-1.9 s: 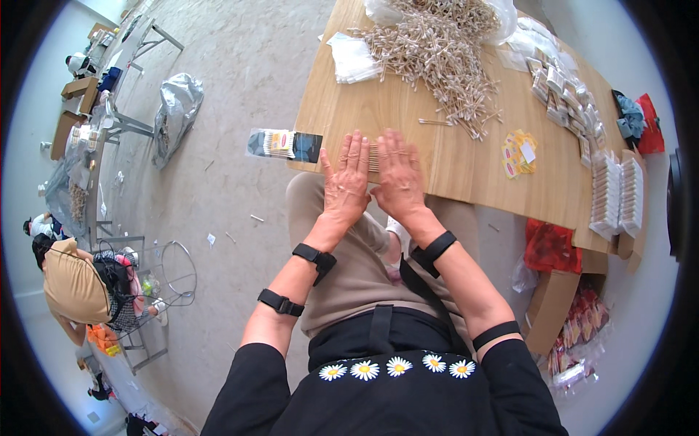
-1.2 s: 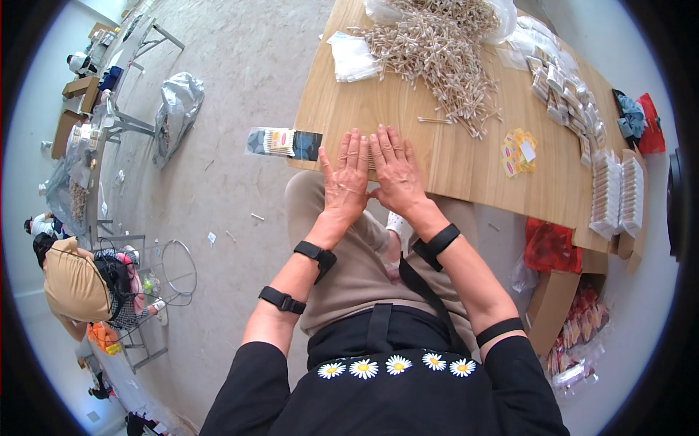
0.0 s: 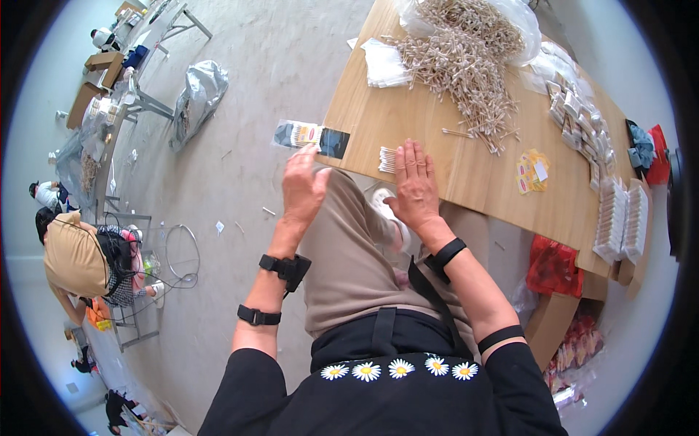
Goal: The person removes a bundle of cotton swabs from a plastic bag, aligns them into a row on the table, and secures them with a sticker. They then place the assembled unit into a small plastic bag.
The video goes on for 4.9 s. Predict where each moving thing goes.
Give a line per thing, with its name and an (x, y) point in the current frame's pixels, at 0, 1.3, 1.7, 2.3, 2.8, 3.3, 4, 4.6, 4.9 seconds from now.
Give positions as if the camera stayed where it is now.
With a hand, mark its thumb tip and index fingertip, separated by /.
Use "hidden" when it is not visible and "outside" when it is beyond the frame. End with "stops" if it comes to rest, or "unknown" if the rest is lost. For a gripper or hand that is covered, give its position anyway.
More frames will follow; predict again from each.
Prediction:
row of wooden cotton swabs: (398, 161) (381, 162) (383, 163) (393, 165) (393, 166) (394, 166) (337, 146) stops
left hand: (329, 172)/(316, 148) (378, 199)/(374, 145) (375, 190)/(378, 144) (312, 158)/(309, 162) (298, 152)/(304, 159) (299, 127)/(307, 134) (308, 131)/(310, 135) (304, 129)/(302, 129) (303, 128)/(303, 129)
right hand: (388, 200)/(402, 149) (386, 184)/(392, 148) (382, 201)/(390, 151) (388, 201)/(396, 153) (388, 203)/(396, 153) (390, 204)/(398, 153) (337, 184)/(339, 134) unknown

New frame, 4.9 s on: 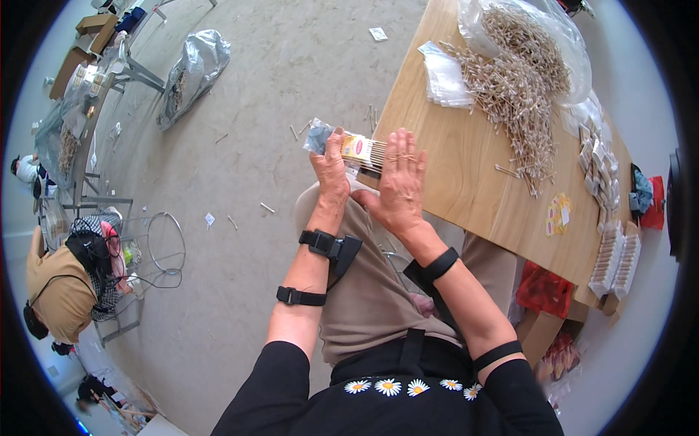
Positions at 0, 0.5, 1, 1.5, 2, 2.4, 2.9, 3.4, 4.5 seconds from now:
row of wooden cotton swabs: (376, 155) (379, 155) (371, 152) (365, 150) (368, 153) (364, 152) (360, 152) (357, 151) hidden
left hand: (338, 131)/(338, 131) (338, 130)/(341, 132) (340, 129)/(341, 131) (325, 124)/(327, 125) (331, 126)/(330, 128) (329, 125)/(327, 128) (323, 125)/(327, 127) (330, 125)/(327, 127) (330, 124)/(329, 129)

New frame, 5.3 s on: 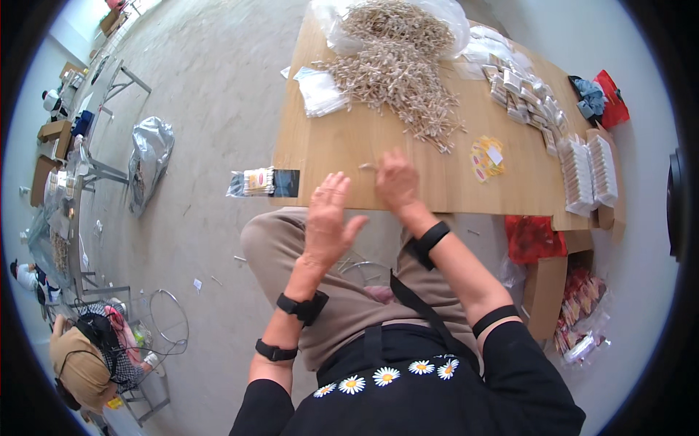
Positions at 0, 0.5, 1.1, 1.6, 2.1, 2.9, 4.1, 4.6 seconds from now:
right hand: (382, 166)/(385, 166) (421, 159)/(423, 158) (415, 165)/(416, 162) (411, 161)/(408, 160) (401, 159)/(398, 159) (414, 138)/(415, 140) (398, 157)/(396, 155) (423, 141)/(422, 142)

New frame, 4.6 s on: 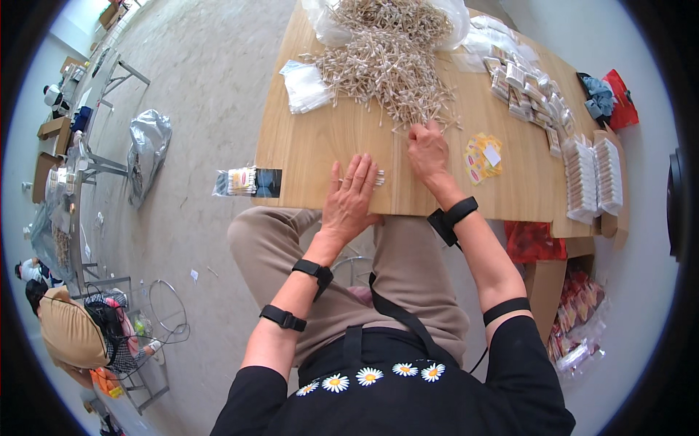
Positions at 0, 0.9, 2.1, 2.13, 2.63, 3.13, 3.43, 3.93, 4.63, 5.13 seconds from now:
right hand: (414, 136)/(413, 137) (389, 148)/(390, 147) (398, 141)/(394, 137) (403, 134)/(399, 130) (375, 133)/(378, 134) (381, 149)/(382, 148) (382, 150)/(383, 144) (384, 155)/(385, 146) (385, 155)/(383, 153) (389, 147)/(391, 143)

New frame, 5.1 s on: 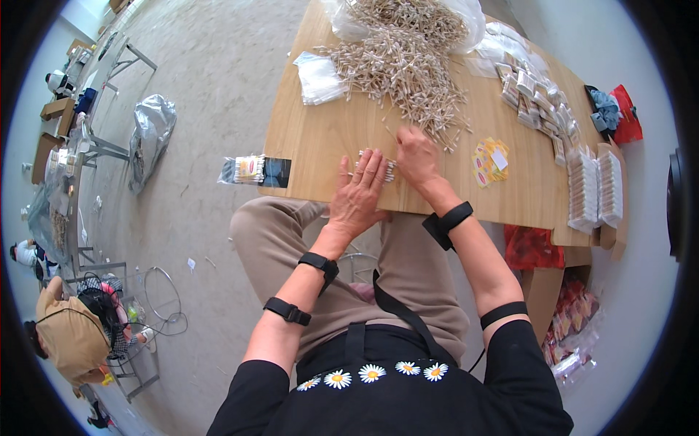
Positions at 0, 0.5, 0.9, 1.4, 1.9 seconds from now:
right hand: (399, 145)/(401, 141) (412, 144)/(413, 144) (428, 145)/(430, 144) (405, 142)/(405, 143) (388, 155)/(385, 155)

